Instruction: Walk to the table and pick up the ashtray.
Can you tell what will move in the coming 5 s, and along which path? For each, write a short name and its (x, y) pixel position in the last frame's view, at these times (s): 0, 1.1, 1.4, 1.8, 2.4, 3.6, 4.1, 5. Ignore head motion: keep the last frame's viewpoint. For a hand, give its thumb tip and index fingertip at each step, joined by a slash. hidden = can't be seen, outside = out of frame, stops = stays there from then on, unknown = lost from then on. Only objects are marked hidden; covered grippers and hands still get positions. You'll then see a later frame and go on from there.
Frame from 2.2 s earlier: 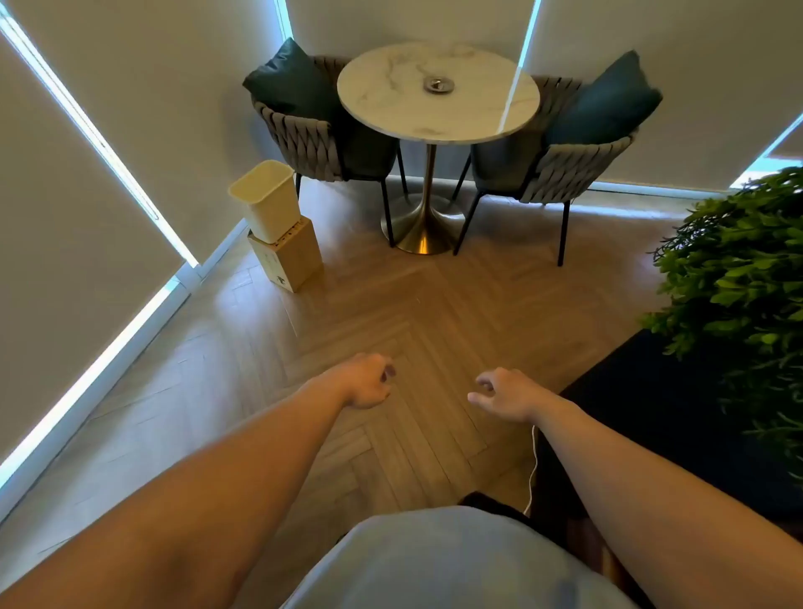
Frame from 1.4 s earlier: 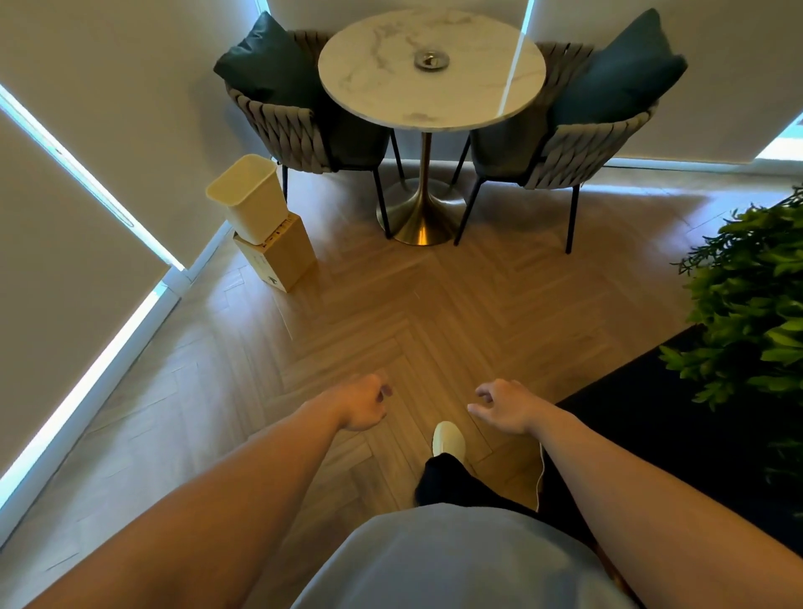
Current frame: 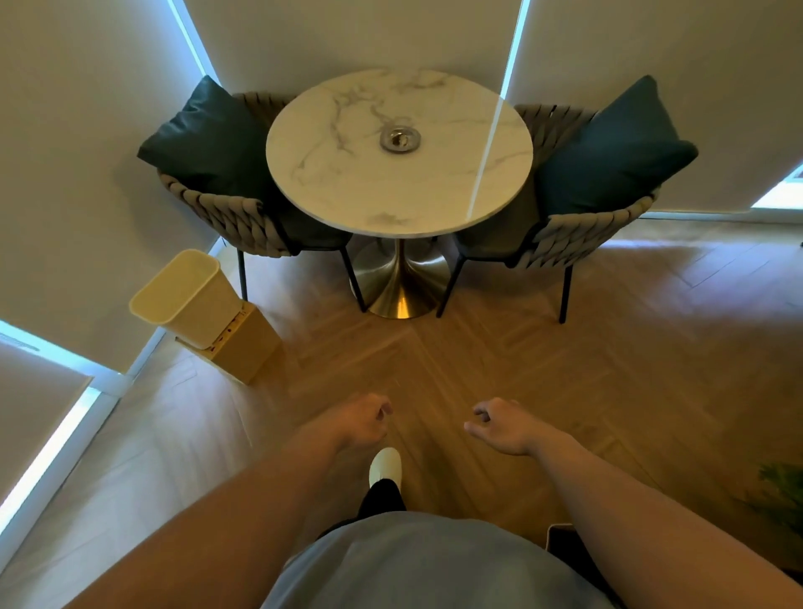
left hand: (384, 423)/(391, 407) (358, 282)/(367, 278) (380, 249)/(388, 249) (398, 217)/(403, 218) (384, 181)/(388, 183) (380, 141)/(375, 138) (388, 145)/(379, 128) (392, 148)/(393, 124)
right hand: (463, 423)/(474, 407) (422, 278)/(431, 277) (437, 245)/(445, 247) (444, 209)/(450, 215) (430, 176)/(439, 183) (414, 130)/(424, 132) (411, 139)/(417, 132) (406, 150)/(415, 126)

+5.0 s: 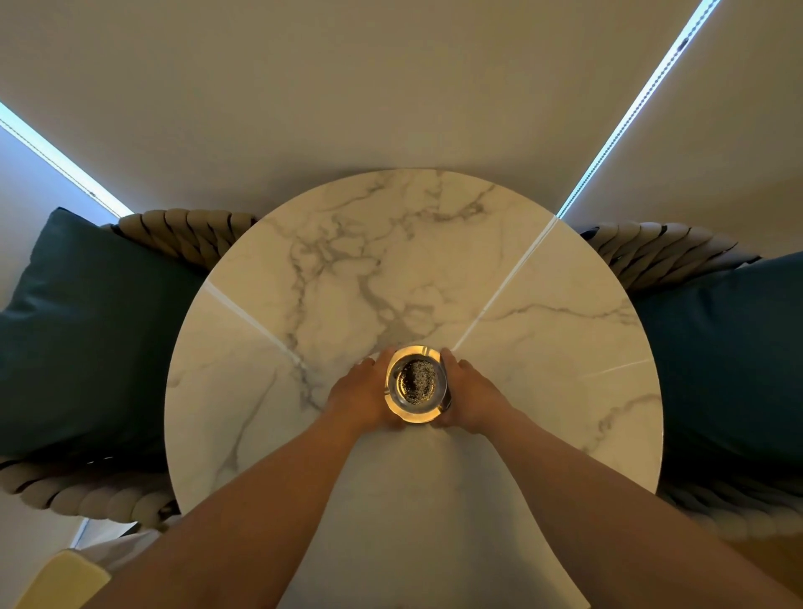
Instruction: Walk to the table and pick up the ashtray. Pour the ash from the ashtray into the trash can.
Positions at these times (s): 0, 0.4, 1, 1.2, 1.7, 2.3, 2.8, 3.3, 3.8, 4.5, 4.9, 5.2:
round metal ashtray: (417, 383) (415, 398) (408, 452) (408, 477) (409, 505) (408, 537) outside outside outside outside outside outside
left hand: (405, 426)/(403, 349) (411, 449)/(390, 354) (412, 527)/(384, 419) (414, 560)/(382, 439) (411, 600)/(379, 456) outside/(382, 491) outside/(368, 605) outside outside outside outside outside
right hand: (431, 424)/(442, 346) (430, 446)/(439, 352) (422, 514)/(437, 399) (422, 544)/(437, 420) (419, 583)/(439, 446) outside/(440, 483) outside/(431, 566) outside outside outside outside outside

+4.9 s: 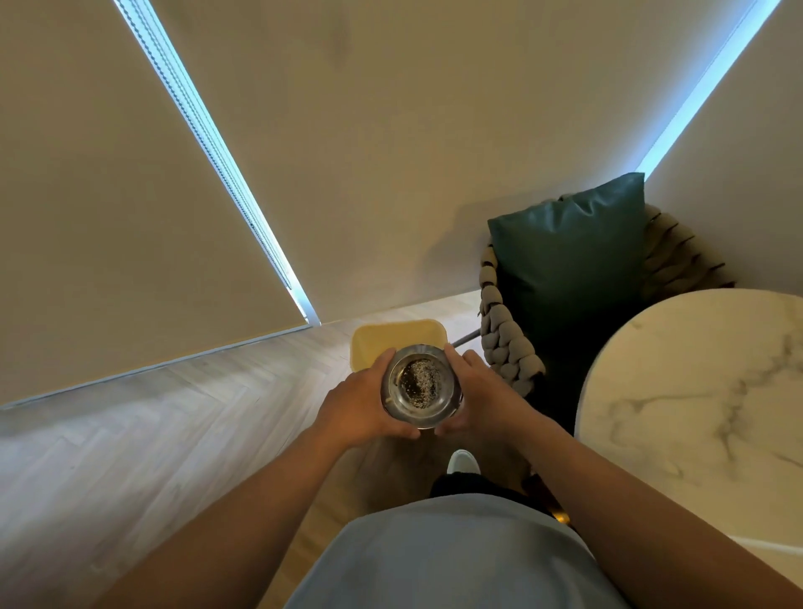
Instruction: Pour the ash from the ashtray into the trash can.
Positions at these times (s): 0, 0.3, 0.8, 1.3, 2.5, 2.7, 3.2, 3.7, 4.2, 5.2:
round metal ashtray: (419, 384) (438, 343) (424, 321) (397, 333) (403, 348) (405, 348) (403, 333) (399, 339) stops
left hand: (426, 435)/(401, 346) (451, 384)/(415, 310) (434, 355)/(402, 295) (400, 357)/(379, 312) (387, 365)/(371, 319) (381, 369)/(363, 322) (379, 373)/(362, 321) (378, 374)/(362, 320) (379, 370)/(361, 320) (397, 361)/(380, 316)
right hand: (431, 430)/(439, 344) (450, 385)/(449, 309) (435, 356)/(432, 292) (416, 337)/(417, 329) (421, 355)/(421, 353) (423, 355)/(423, 354) (420, 341)/(420, 340) (418, 352)/(416, 343) (419, 343)/(416, 343) (421, 344)/(418, 341)

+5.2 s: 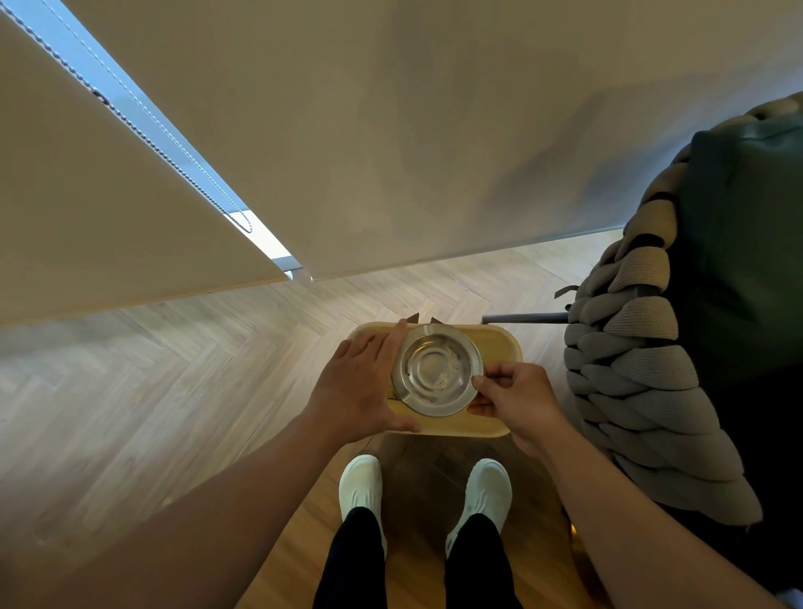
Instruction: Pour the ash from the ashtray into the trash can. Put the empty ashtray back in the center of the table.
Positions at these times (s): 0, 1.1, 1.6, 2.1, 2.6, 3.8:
round metal ashtray: (437, 369) (433, 383) (442, 408) (459, 551) hidden hidden
left hand: (428, 425)/(402, 320) (431, 439)/(414, 340) (437, 494)/(420, 345) outside/(413, 416) unknown
right hand: (473, 381)/(470, 375) (437, 441)/(454, 338) (445, 484)/(482, 345) outside/(537, 395) unknown

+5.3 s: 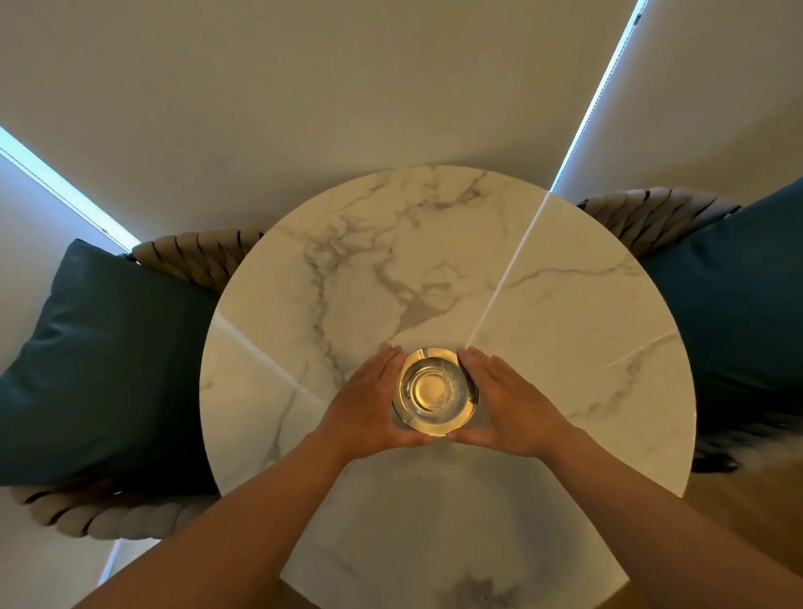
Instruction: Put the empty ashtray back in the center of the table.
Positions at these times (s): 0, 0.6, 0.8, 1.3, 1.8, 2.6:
round metal ashtray: (433, 390) (436, 363) stops
left hand: (436, 440)/(409, 349) (436, 402)/(412, 327) stops
right hand: (442, 437)/(457, 348) (445, 399)/(459, 326) (441, 396)/(457, 322) (441, 394)/(453, 323) (448, 397)/(458, 320) (452, 395)/(462, 324)

